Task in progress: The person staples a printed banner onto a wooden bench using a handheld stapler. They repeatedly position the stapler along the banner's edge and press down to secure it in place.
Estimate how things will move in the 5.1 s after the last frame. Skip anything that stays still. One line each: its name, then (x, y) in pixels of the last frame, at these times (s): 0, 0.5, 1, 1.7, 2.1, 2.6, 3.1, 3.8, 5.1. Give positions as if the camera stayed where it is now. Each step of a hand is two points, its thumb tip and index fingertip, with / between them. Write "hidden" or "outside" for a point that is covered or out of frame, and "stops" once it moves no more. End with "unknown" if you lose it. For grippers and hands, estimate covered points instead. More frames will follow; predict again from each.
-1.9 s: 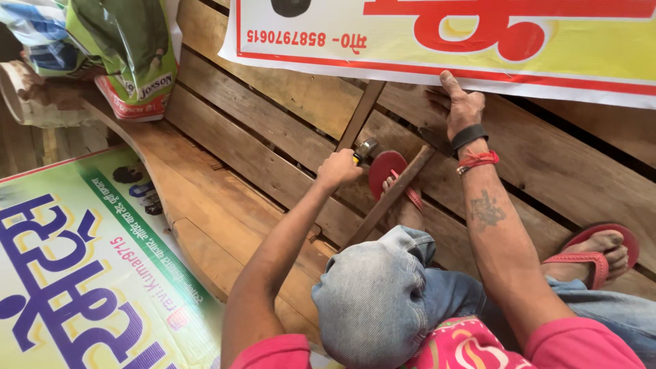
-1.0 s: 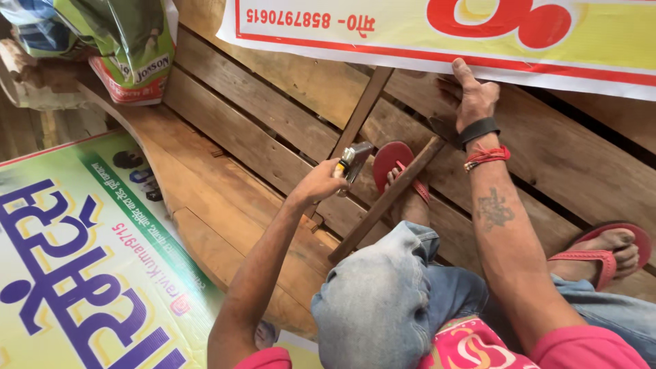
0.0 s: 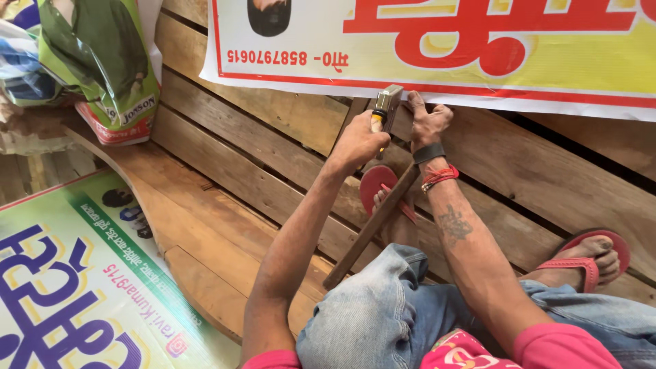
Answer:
metal staple gun with yellow handle: (384, 109) (389, 108) (390, 113) (298, 152) stops
hammer with wooden handle: (377, 219) (377, 219) (377, 219) (377, 219) (386, 206) (348, 210) (355, 201) (350, 197) (354, 207)
yellow banner board with red lettering: (441, 43) (445, 43) (446, 37) (419, 54) (432, 58) (433, 62) (448, 68) (447, 63) (456, 44)
left hand: (385, 138)/(381, 129) (387, 130)/(383, 134) (402, 125)/(385, 127) (324, 165)/(299, 154) (395, 214)/(382, 193) (367, 228)/(357, 224) (371, 213)/(361, 209) (369, 212)/(358, 209) (328, 179)/(294, 158)
right hand: (412, 71)/(436, 98) (411, 77)/(426, 108) (411, 78)/(412, 99) (413, 78)/(430, 95) (415, 82)/(419, 76) (431, 92)/(426, 86) (433, 95)/(427, 90) (438, 93)/(428, 91) (484, 105)/(484, 147)

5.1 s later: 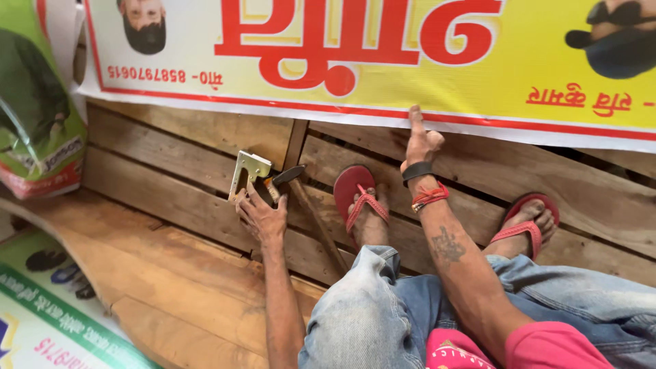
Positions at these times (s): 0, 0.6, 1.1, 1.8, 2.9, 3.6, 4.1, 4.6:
metal staple gun with yellow handle: (251, 175) (241, 169) (364, 142) (379, 131) (358, 154) (359, 163) (364, 147) (380, 134)
left hand: (285, 197)/(246, 181) (252, 182)/(234, 177) (366, 172)/(361, 156) (381, 158)/(368, 156) (354, 177)/(354, 164) (362, 180)/(355, 178) (356, 172)/(355, 163) (366, 161)/(363, 163)
right hand: (415, 102)/(422, 139) (399, 108)/(410, 137) (398, 107)/(403, 126) (385, 117)/(381, 134) (389, 111)/(390, 124) (388, 113)/(386, 124) (390, 110)/(389, 125) (388, 111)/(398, 132)

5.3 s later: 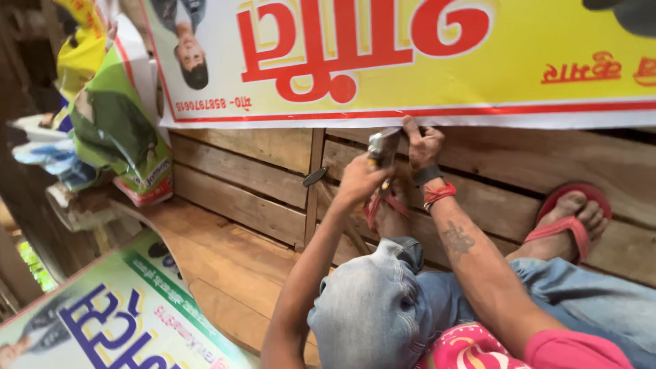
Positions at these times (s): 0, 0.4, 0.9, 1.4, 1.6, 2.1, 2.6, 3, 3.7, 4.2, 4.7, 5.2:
metal staple gun with yellow handle: (382, 149) (341, 161) (299, 182) (301, 189) stops
hammer with wooden handle: (334, 210) (334, 210) (334, 210) (334, 210) (334, 210) (333, 194) (334, 133) (320, 148) (324, 172) stops
yellow banner board with red lettering: (395, 49) (390, 53) (370, 40) (394, 47) (399, 47) (389, 45) (376, 39) (379, 36) (365, 9) outside (327, 15) (335, 24)
left hand: (389, 169)/(384, 160) (357, 179)/(335, 166) (325, 189)/(300, 180) (364, 206)/(336, 201) (367, 210)/(336, 200) (353, 205)/(337, 188) (359, 155)/(339, 134) (355, 167)/(337, 156) (391, 101)/(389, 94) (368, 82)/(371, 86) (338, 95)/(339, 94) (332, 199)/(298, 189)
right hand: (406, 110)/(408, 127) (469, 93)/(470, 132) (408, 85)/(423, 121) (407, 87)/(431, 116) (406, 82)/(426, 103) (400, 87)/(407, 90) (400, 90)/(406, 91) (467, 83)/(467, 102) (546, 87)/(550, 99) (563, 72)/(555, 67) (490, 81)/(490, 90) (482, 91)/(499, 124)

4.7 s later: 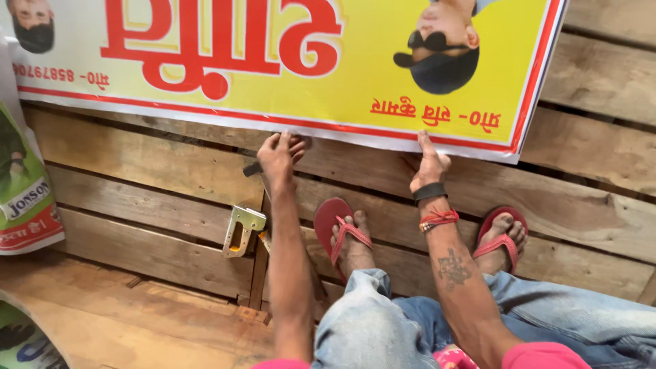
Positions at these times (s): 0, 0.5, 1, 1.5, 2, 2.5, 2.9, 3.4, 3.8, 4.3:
metal staple gun with yellow handle: (244, 232) (244, 232) (227, 224) (344, 174) (408, 158) (408, 157) (403, 156) (331, 176) (333, 181) (327, 167)
yellow banner board with red lettering: (277, 56) (284, 66) (294, 62) (298, 64) (295, 60) (295, 56) (291, 9) (289, 46) outside outside
left hand: (286, 133)/(286, 132) (272, 242)/(233, 233) (233, 243)/(217, 241) (324, 203)/(324, 186) (387, 188)/(377, 177) (389, 186)/(377, 186) (386, 179)/(377, 183) (323, 206)/(308, 186) (345, 193)/(323, 177) (309, 105)/(309, 106)
right hand: (421, 129)/(420, 136) (414, 137)/(427, 165) (405, 138)/(415, 166) (405, 138)/(406, 169) (396, 146)/(386, 164) (385, 160)/(388, 144) (392, 148)/(380, 166) (408, 141)/(405, 170) (434, 128)/(446, 152) (456, 112)/(453, 114)

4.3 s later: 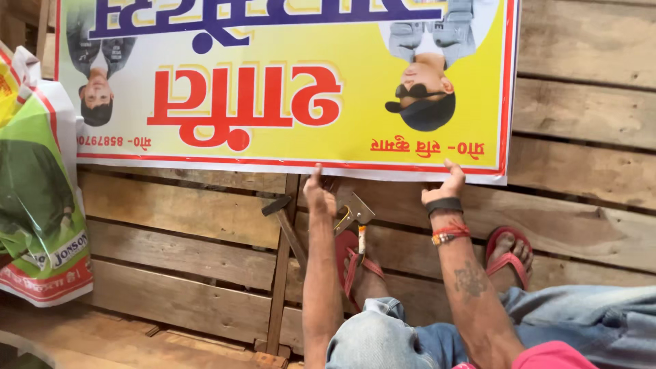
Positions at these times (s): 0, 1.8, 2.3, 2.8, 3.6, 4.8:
yellow banner board with red lettering: (282, 70) outside outside outside outside (249, 23)
left hand: (318, 156)/(318, 158) (247, 113)/(230, 73) (130, 99)/(159, 62) (160, 123)/(178, 100) (502, 281)/(524, 253) (399, 232)/(404, 214)
right hand: (447, 153)/(444, 156) outside (514, 252)/(484, 235) (538, 313)/(508, 297) (621, 278)/(634, 287) (618, 296)/outside

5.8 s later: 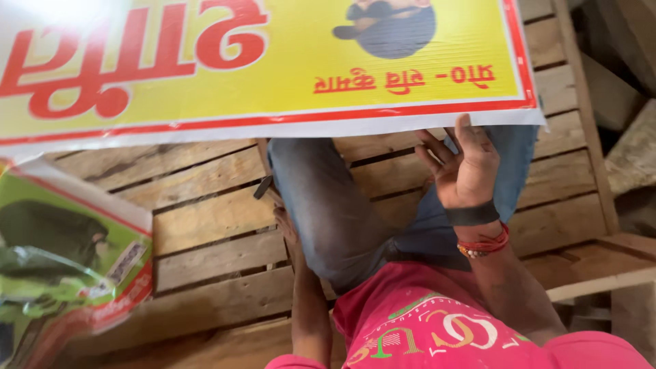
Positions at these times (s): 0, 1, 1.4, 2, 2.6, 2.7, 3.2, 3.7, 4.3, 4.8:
metal staple gun with yellow handle: (315, 163) (315, 163) (315, 163) (315, 163) (315, 163) (315, 163) (315, 163) (315, 163) (310, 144) (274, 165)
yellow banner board with red lettering: (246, 51) (240, 62) (265, 80) (308, 87) (258, 62) (256, 59) (240, 59) (344, 61) (350, 54) hidden
left hand: (310, 207)/(296, 203) (312, 203)/(299, 197) (315, 203)/(302, 197) (342, 194)/(334, 183) (329, 193)/(324, 182) (320, 179)/(315, 169) (279, 154)/(274, 147) (279, 116)/(276, 102) (300, 119)/(303, 102) (286, 185)/(268, 158)
right hand: (468, 118)/(453, 113) (474, 122)/(465, 118) (469, 112)/(472, 126) (474, 116)/(480, 111) (452, 132)/(459, 115) (455, 128)/(460, 111) (455, 125)/(475, 110) (534, 119)/(522, 115) (536, 119)/(528, 103) unknown

